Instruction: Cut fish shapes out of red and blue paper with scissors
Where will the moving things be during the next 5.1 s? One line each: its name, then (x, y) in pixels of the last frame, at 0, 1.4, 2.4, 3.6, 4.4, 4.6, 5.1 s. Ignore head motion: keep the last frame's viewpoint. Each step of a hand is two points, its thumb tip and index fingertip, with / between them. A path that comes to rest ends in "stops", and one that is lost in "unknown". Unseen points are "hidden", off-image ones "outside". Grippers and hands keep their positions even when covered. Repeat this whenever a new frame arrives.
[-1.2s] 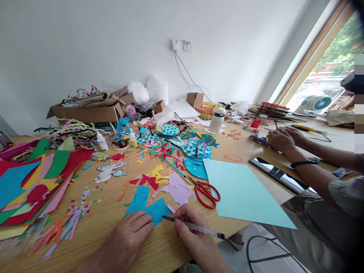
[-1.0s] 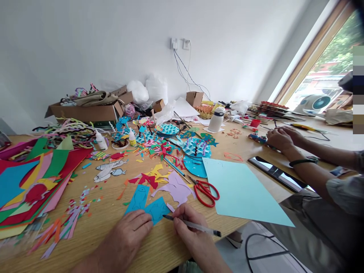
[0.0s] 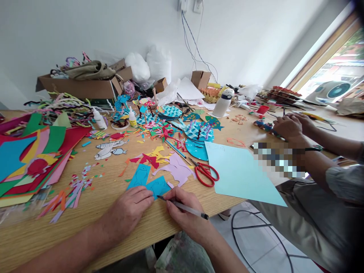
clear pen with black ends: (183, 206) (183, 206) (184, 206) (210, 191) (198, 165) (196, 160) (192, 151)
left hand: (145, 203)/(155, 201) (143, 203)/(157, 201) (142, 203)/(156, 201) (143, 204)/(156, 201) (141, 200)/(156, 200) (144, 196)/(152, 190) (149, 194)/(154, 182)
right hand: (169, 202)/(164, 203) (169, 202)/(164, 203) (171, 201)/(166, 202) (196, 176)/(190, 173) (181, 153)/(175, 151) (170, 175)/(164, 170) (164, 180)/(160, 178)

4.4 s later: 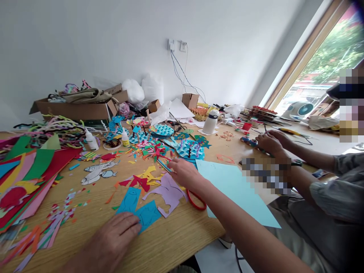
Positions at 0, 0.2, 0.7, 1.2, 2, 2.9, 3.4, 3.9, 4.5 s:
clear pen with black ends: (188, 186) (186, 181) (182, 171) stops
red-handled scissors: (195, 197) (195, 197) (195, 197) (195, 197) (195, 197) (195, 197) (195, 197) (195, 197) (192, 186)
square blue paper with fish drawing: (147, 215) (147, 215) (147, 215) (146, 207) (143, 185) (154, 209) (151, 214) stops
left hand: (128, 231)/(144, 230) (132, 226)/(141, 218) (138, 223)/(144, 207) (135, 205)/(140, 196) (141, 193)/(146, 186) (127, 182)/(125, 180) (124, 190)/(126, 186) (122, 199)/(126, 194) (114, 194)/(121, 187)
right hand: (172, 173)/(167, 171) (161, 198)/(155, 193) (155, 205)/(151, 202) (155, 197)/(151, 194) (153, 188)/(156, 184) (170, 198)/(168, 196) (184, 174)/(183, 174) (192, 175)/(191, 177) (198, 193)/(195, 191)

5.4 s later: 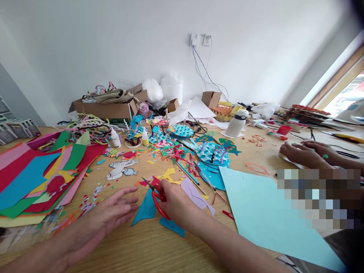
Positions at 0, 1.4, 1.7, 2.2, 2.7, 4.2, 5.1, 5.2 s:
red-handled scissors: (157, 196) (161, 204) (170, 202) (163, 211) (165, 211) (184, 153) (170, 167) (170, 166)
tapered blue paper with fish drawing: (146, 208) (146, 208) (146, 208) (149, 206) (148, 205) (158, 162) (142, 149) (141, 148)
left hand: (133, 201)/(138, 189) (141, 195)/(142, 188) (127, 212)/(130, 201) (136, 216)/(137, 204) (157, 204)/(155, 209) (168, 162)/(161, 169) (151, 146)/(147, 151) (150, 145)/(147, 149)
right hand: (159, 203)/(160, 195) (156, 213)/(160, 201) (162, 210)/(168, 199) (161, 219)/(163, 207) (159, 218)/(163, 206) (164, 166)/(171, 160) (162, 177)/(164, 184) (162, 176)/(165, 184)

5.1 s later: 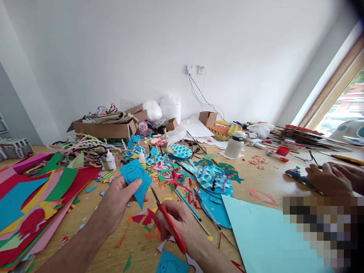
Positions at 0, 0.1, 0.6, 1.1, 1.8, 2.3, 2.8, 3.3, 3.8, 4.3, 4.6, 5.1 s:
tapered blue paper with fish drawing: (136, 180) (136, 179) (140, 182) (139, 182) (139, 182) (139, 183) (142, 180) (142, 182) (142, 182) (140, 184) (143, 182) (144, 183)
left hand: (146, 179)/(142, 183) (145, 178)/(141, 182) (150, 182)/(148, 188) (149, 181)/(148, 186) (148, 180)/(148, 184) (148, 181)/(147, 183) (151, 186)/(149, 192) (151, 188)/(148, 193) (151, 190)/(147, 194) (146, 193)/(143, 200) (149, 188)/(146, 196) (150, 190)/(146, 199)
right hand: (157, 217)/(160, 226) (157, 217)/(160, 227) (154, 215)/(161, 226) (152, 213)/(161, 226) (151, 213)/(161, 227) (151, 214)/(162, 228) (154, 211)/(162, 224) (154, 211)/(162, 230) (155, 212)/(165, 231) (151, 220)/(162, 233) (153, 215)/(164, 230) (154, 217)/(165, 232)

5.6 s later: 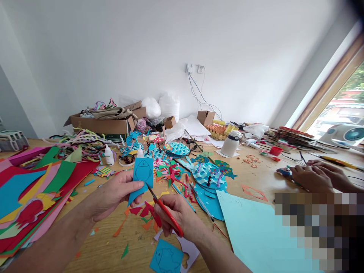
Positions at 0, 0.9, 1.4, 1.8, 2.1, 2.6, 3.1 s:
red-handled scissors: (163, 207) (163, 208) (162, 208) (163, 207) (163, 209) (167, 214) (165, 215)
tapered blue paper with fish drawing: (142, 176) (144, 176) (143, 178) (144, 177) (145, 178) (148, 180) (149, 181)
left hand: (147, 182)/(144, 190) (148, 180)/(148, 184) (147, 177)/(147, 183) (149, 176)/(146, 175) (151, 176)/(149, 173) (153, 182)/(143, 191) (157, 183)/(147, 193)
right hand: (150, 207)/(160, 221) (150, 206)/(160, 219) (150, 208)/(160, 220) (153, 201)/(154, 218) (157, 200)/(148, 218) (163, 201)/(151, 223) (157, 202)/(151, 215)

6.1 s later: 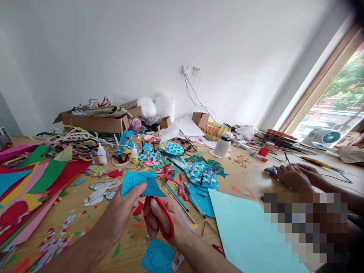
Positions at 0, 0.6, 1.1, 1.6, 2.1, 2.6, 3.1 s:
right hand: (152, 199)/(143, 220) (151, 199)/(146, 218) (152, 200)/(147, 219) (152, 200)/(154, 221) (154, 200)/(152, 219) (155, 201)/(149, 216) (153, 200)/(144, 218)

